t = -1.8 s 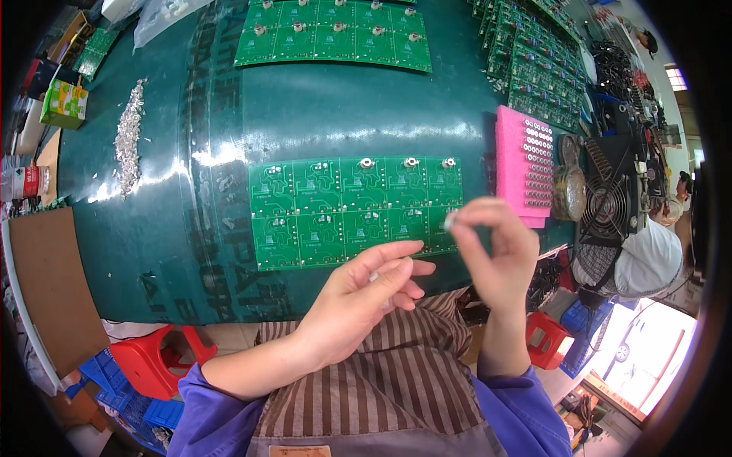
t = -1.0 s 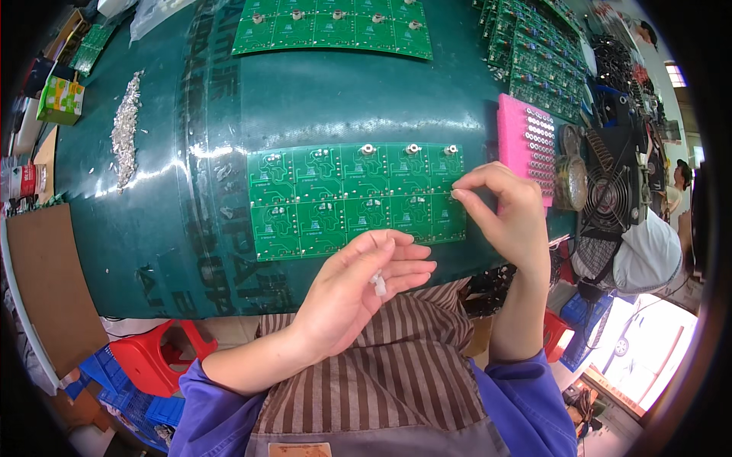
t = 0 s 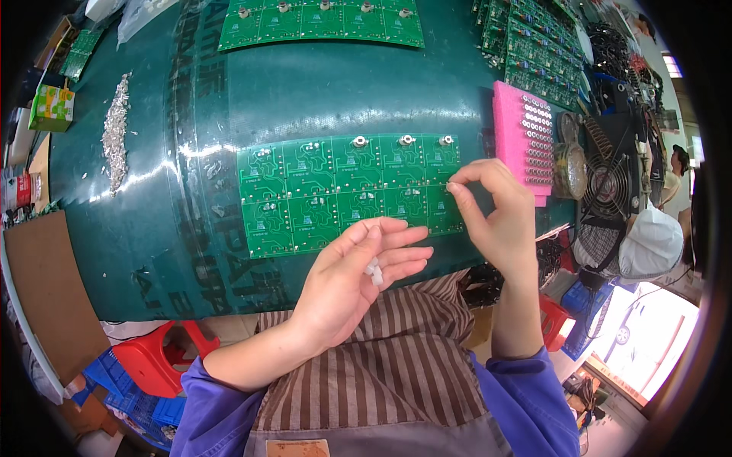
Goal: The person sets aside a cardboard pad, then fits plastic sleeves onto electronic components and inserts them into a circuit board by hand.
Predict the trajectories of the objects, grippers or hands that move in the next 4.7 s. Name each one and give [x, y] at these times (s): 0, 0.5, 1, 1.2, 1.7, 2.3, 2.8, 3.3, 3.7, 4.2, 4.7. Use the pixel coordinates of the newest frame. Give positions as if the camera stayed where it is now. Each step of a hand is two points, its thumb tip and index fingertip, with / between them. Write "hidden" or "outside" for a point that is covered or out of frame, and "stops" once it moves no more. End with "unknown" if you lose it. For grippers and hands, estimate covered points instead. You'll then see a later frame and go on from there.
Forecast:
small metal electronic component: hidden hidden hidden [530, 156] [447, 265] [432, 274] [430, 269] [420, 193] [412, 184] stops
right hand: [458, 186]/[465, 182] [462, 196]/[469, 185] [530, 163]/[541, 162] [530, 165]/[540, 163] [450, 271]/[461, 257] [434, 277]/[440, 266] [428, 276]/[434, 262] [431, 196]/[431, 186] [423, 186]/[423, 177] [419, 187]/[428, 183] [421, 184]/[432, 184]

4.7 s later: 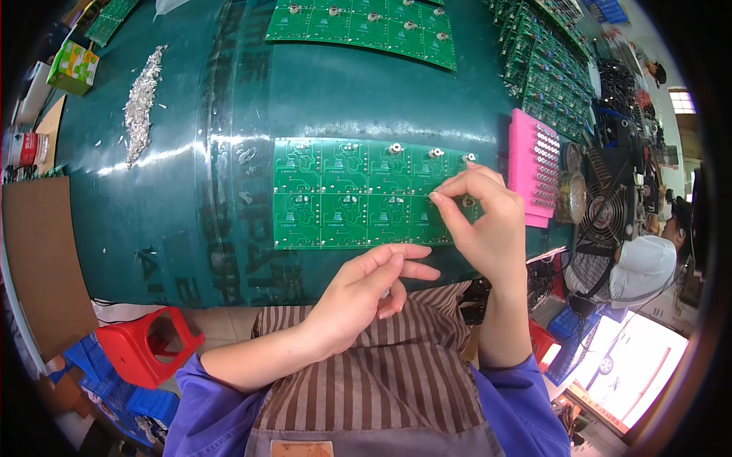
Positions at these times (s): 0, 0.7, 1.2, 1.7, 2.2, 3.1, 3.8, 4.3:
small metal electronic component: hidden hidden [540, 186] [438, 271] [420, 267] [393, 194] [394, 200] [394, 200]
bunch of white plastic sleeves: hidden hidden hidden [383, 272] [363, 271] [352, 283] [362, 276] [359, 272]
left hand: [400, 251]/[423, 252] [397, 254]/[418, 253] [419, 271]/[431, 277] [416, 265]/[428, 254] [402, 266]/[412, 251] [375, 281]/[390, 258] [375, 274]/[393, 259] [395, 250]/[410, 254]
right hand: [442, 195]/[453, 196] [446, 214]/[455, 209] [536, 194]/[543, 192] [440, 278]/[448, 264] [422, 276]/[428, 265] [405, 195]/[409, 188] [466, 181]/[472, 178] [538, 158]/[542, 154]

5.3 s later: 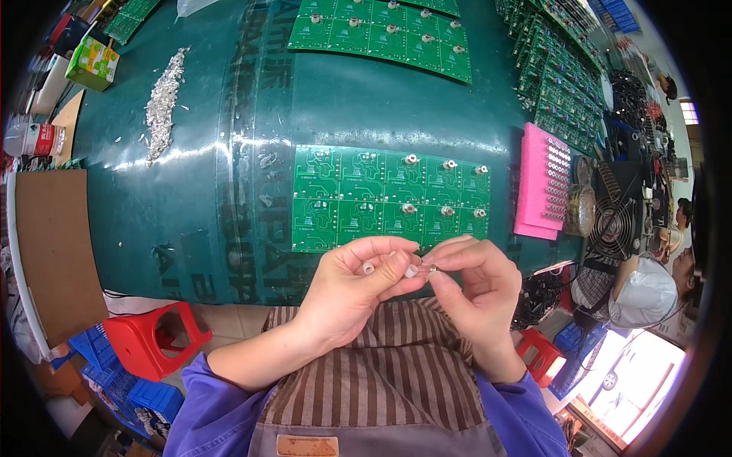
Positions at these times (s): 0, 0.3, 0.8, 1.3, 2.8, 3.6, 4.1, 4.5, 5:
small metal electronic component: [430, 268] [425, 275] [423, 285] [414, 284] [367, 152] stops
small metal electronic component: hidden hidden hidden hidden hidden hidden [556, 149] [469, 213] [394, 248]
bunch of white plastic sleeves: [368, 268] [370, 270] [371, 270] [369, 272] hidden hidden hidden [353, 257] [335, 261]
left hand: [399, 253]/[413, 244] [406, 265]/[417, 248] [411, 267]/[419, 254] [408, 266]/[419, 253] [338, 235]/[364, 227] [334, 254]/[352, 247] [377, 258]/[392, 240] [379, 249]/[390, 232] [374, 255]/[382, 228]
right hand: [432, 276]/[439, 264] [428, 281]/[438, 270] [430, 289]/[437, 280] [426, 288]/[430, 280] [386, 153]/[385, 146] [510, 146]/[516, 139] [551, 156]/[557, 160] [474, 212]/[482, 201] [401, 255]/[408, 243]

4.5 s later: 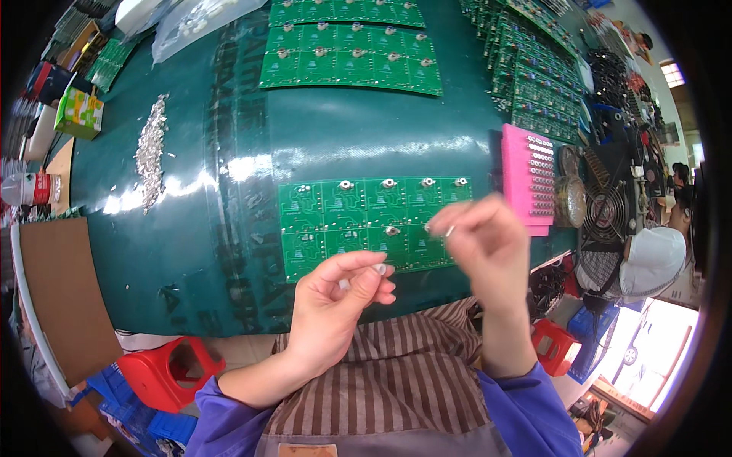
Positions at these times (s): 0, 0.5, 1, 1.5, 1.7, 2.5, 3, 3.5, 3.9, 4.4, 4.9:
small metal electronic component: [450, 231] [379, 274] [304, 185] [305, 182] [304, 182] [304, 188] stops
small metal electronic component: hidden hidden hidden hidden hidden hidden [540, 134] [398, 298] [388, 305] [352, 229] [351, 226]
bunch of white plastic sleeves: [344, 283] [328, 289] [338, 313] [338, 313] [337, 313] [336, 312] hidden hidden hidden hidden hidden
left hand: [367, 273]/[377, 256] [363, 280]/[368, 253] [356, 308]/[365, 267] [352, 301]/[369, 273] [349, 296]/[367, 272] [348, 318]/[362, 286] [371, 292]/[369, 274] [377, 304]/[370, 280] [370, 309]/[377, 273] [214, 110]/[199, 82] [202, 14]/[206, 17]
right hand: [455, 228]/[462, 217] [387, 278]/[393, 266] [321, 183]/[325, 174] [319, 176]/[323, 171] [317, 179]/[323, 174] [500, 139]/[507, 133] [539, 139]/[541, 136] [399, 309]/[407, 293] [391, 310]/[394, 301] [364, 232]/[364, 225] [363, 229]/[363, 223]

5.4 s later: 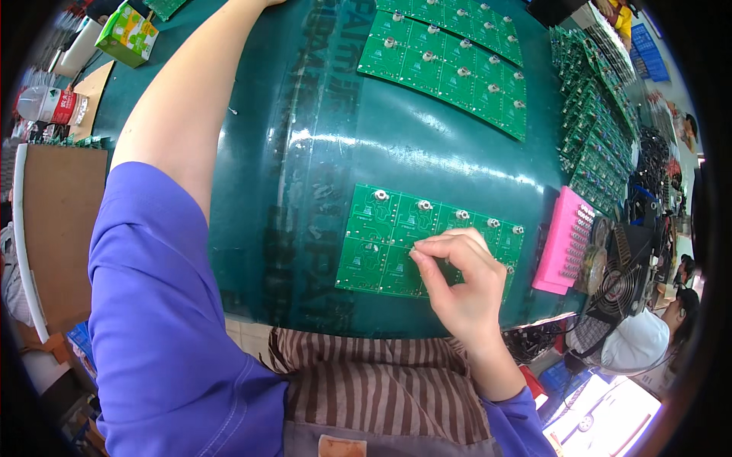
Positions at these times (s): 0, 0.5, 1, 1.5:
right hand: [419, 254]/[424, 250] [416, 259]/[420, 253] [415, 272]/[418, 262] [416, 271]/[419, 263]

